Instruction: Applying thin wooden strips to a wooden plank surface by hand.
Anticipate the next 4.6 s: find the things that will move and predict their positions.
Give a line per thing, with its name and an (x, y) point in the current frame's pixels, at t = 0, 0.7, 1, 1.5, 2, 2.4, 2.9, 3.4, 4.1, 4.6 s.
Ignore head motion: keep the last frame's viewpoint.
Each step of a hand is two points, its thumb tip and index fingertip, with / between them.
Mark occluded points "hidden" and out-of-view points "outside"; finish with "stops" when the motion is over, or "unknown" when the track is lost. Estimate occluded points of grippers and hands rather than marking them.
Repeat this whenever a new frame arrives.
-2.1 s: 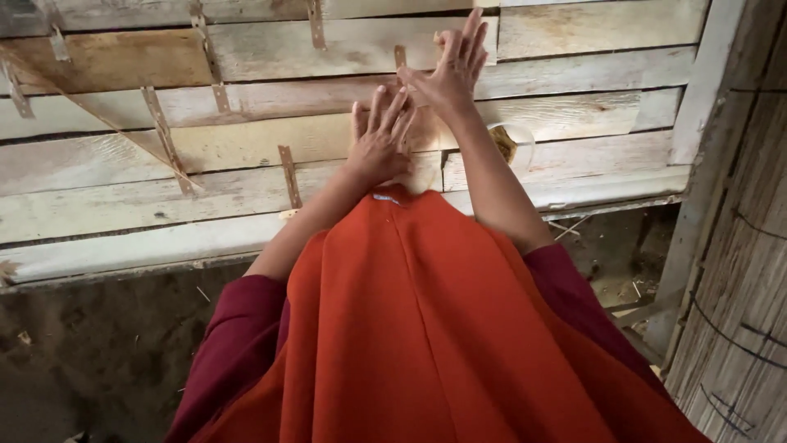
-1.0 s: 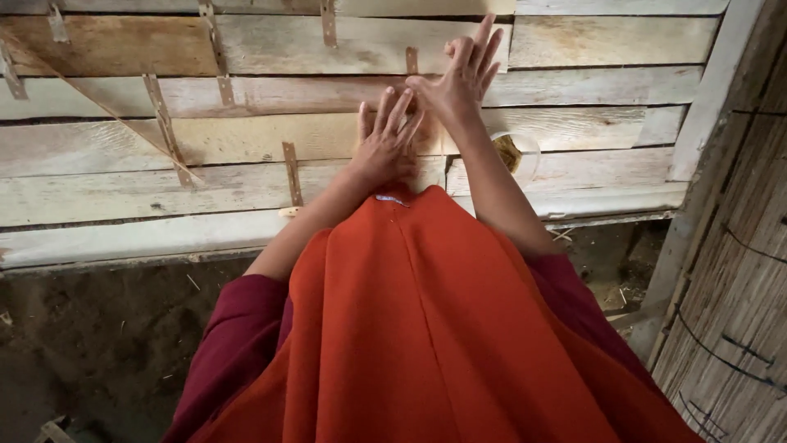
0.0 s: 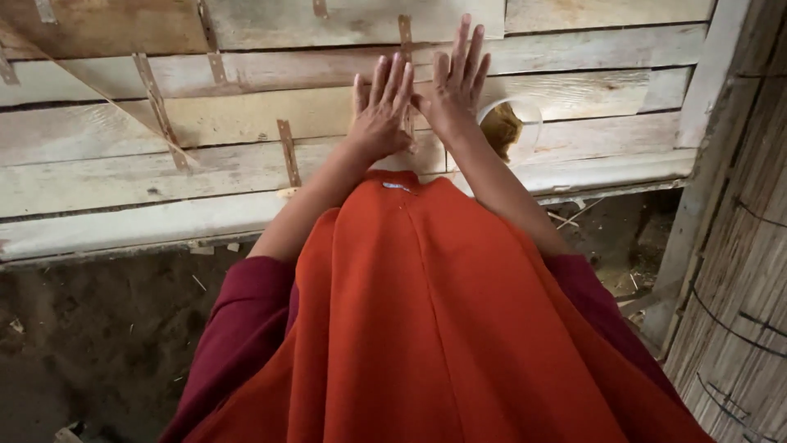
perforated brown tape strip: (290, 192) (290, 192) (290, 192) (290, 192) (494, 125) (503, 124) (489, 117) (476, 138) (494, 159) (484, 165)
clear plastic cup with brown sponge: (509, 129) (509, 129) (509, 129) (509, 129) (509, 129) (509, 129) (509, 129) (509, 127) (588, 129) (588, 129)
left hand: (411, 141)/(409, 67) (404, 132)/(417, 70) (431, 102)/(447, 62) (512, 135)/(511, 104) (470, 158)/(468, 175) (479, 165)/(470, 191) (482, 149)/(478, 170) (519, 189)/(507, 218) (519, 212)/(526, 214) (492, 132)/(501, 125)
right hand: (411, 94)/(441, 45) (411, 142)/(428, 131) (454, 150)/(463, 142) (550, 135)/(545, 118) (608, 89)/(610, 80) (618, 95)/(622, 61) (487, 174)/(480, 130) (489, 154)/(484, 122) (536, 154)/(509, 112) (503, 196)/(517, 156)

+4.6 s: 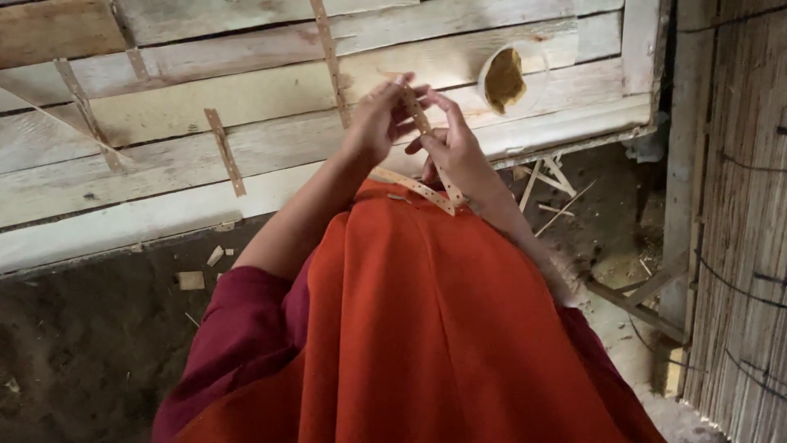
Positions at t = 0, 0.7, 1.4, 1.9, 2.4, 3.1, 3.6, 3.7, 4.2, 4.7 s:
perforated brown tape strip: (427, 135) (424, 115) (390, 124) (389, 121) (386, 116) (392, 129) (393, 140) (393, 141) (392, 139) (390, 133)
left hand: (403, 80)/(416, 77) (431, 114)/(431, 108) (385, 90)/(387, 75) (377, 86)/(387, 86) (365, 71)/(375, 57) (384, 124)/(389, 94) (390, 113)/(389, 94) (392, 116)/(388, 93) (395, 135)/(386, 90) (400, 151)/(387, 93)
right hand: (419, 138)/(426, 96) (424, 143)/(420, 128) (391, 141)/(388, 154) (389, 137)/(386, 152) (387, 138)/(386, 153) (398, 152)/(394, 161) (392, 154)/(395, 172) (390, 154)/(393, 171) (391, 153)/(406, 170) (391, 161)/(391, 172)

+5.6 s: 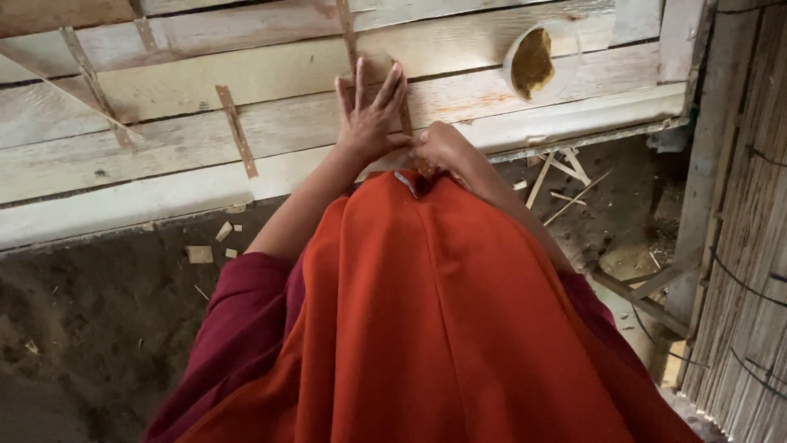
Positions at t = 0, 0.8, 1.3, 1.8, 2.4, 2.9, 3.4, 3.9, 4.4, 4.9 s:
perforated brown tape strip: (407, 123) (421, 154) (429, 157) (457, 124) (473, 135) (465, 107) (394, 52) (510, 80) (586, 137) (528, 50)
left hand: (419, 146)/(407, 77) (420, 140)/(388, 68) (416, 129)/(389, 70) (424, 87)/(425, 42) (455, 53)/(452, 0) (465, 65)/(463, 43) (379, 25)/(376, 27) (464, 53)/(463, 48) (534, 51)/(532, 45) (509, 13)/(508, 36)
right hand: (411, 155)/(418, 162) (410, 113)/(406, 97) (403, 81)/(397, 61) (468, 49)/(458, 38) (485, 73)/(471, 68) (462, 35)/(461, 11) (392, 80)/(390, 73) (568, 91)/(564, 106) (505, 106)/(541, 55) (507, 114)/(534, 66)

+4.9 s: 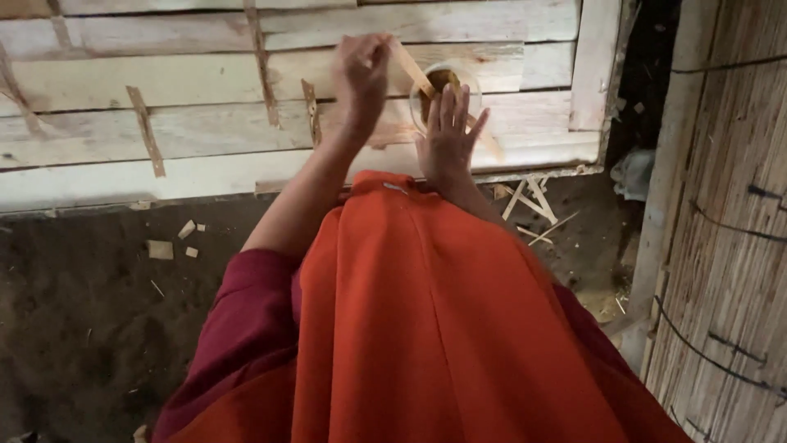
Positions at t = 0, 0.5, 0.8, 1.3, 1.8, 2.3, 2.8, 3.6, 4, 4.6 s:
perforated brown tape strip: (421, 79) (313, 29) (256, 16) outside outside outside outside outside outside outside
left hand: (385, 41)/(385, 62) outside outside outside outside outside outside outside outside unknown
right hand: (418, 140)/(435, 95) (407, 123)/(427, 89) (374, 20)/outside (349, 7)/outside outside outside outside/(344, 1) outside/(345, 16) (351, 3)/(349, 29) (349, 6)/(349, 26)

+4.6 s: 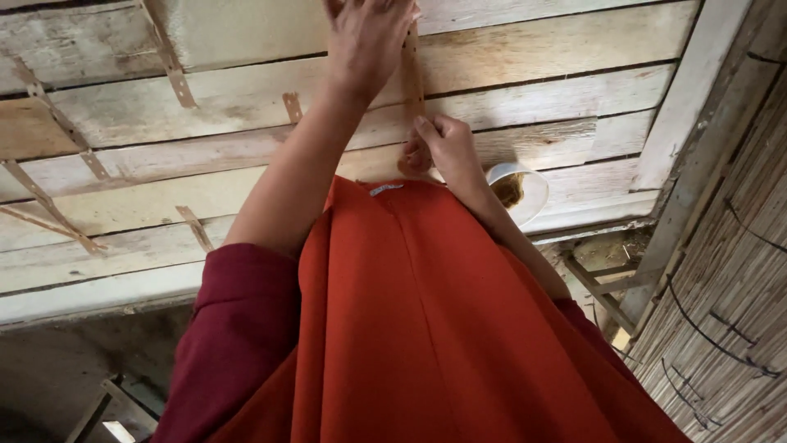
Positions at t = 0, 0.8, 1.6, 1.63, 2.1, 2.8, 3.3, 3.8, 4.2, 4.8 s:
perforated brown tape strip: (414, 80) (413, 94) (419, 114) (420, 116) (420, 110) (420, 94) (487, 49) outside outside (482, 0)
right hand: (414, 119)/(413, 137) (414, 117)/(421, 142) (420, 122)/(423, 130) (421, 122)/(428, 127) (424, 122)/(439, 126) (424, 125)/(419, 117) (459, 52)/(476, 42) outside outside (403, 63)/(442, 7)

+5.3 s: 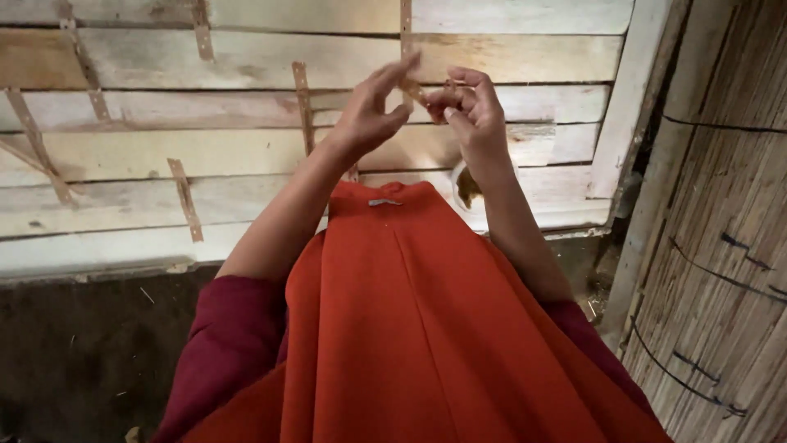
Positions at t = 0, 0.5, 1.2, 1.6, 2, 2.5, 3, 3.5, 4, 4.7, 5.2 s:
perforated brown tape strip: (428, 95) (436, 176) (527, 221) (501, 236) (501, 230) (476, 192) (462, 170) (465, 169) (402, 137) outside outside
left hand: (404, 110)/(416, 46) (401, 166)/(400, 145) (418, 244)/(429, 226) (497, 229)/(496, 210) (505, 238)/(497, 240) (464, 181)/(463, 165) (456, 167)/(451, 153) (461, 147)/(463, 143) (391, 110)/(393, 98) outside outside
right hand: (447, 112)/(448, 77) (443, 184)/(442, 162) (536, 225)/(567, 189) (520, 268)/(536, 199) (507, 212)/(493, 200) (495, 216)/(494, 215) (441, 196)/(469, 163) (460, 196)/(486, 171) (401, 147)/(398, 146) outside outside

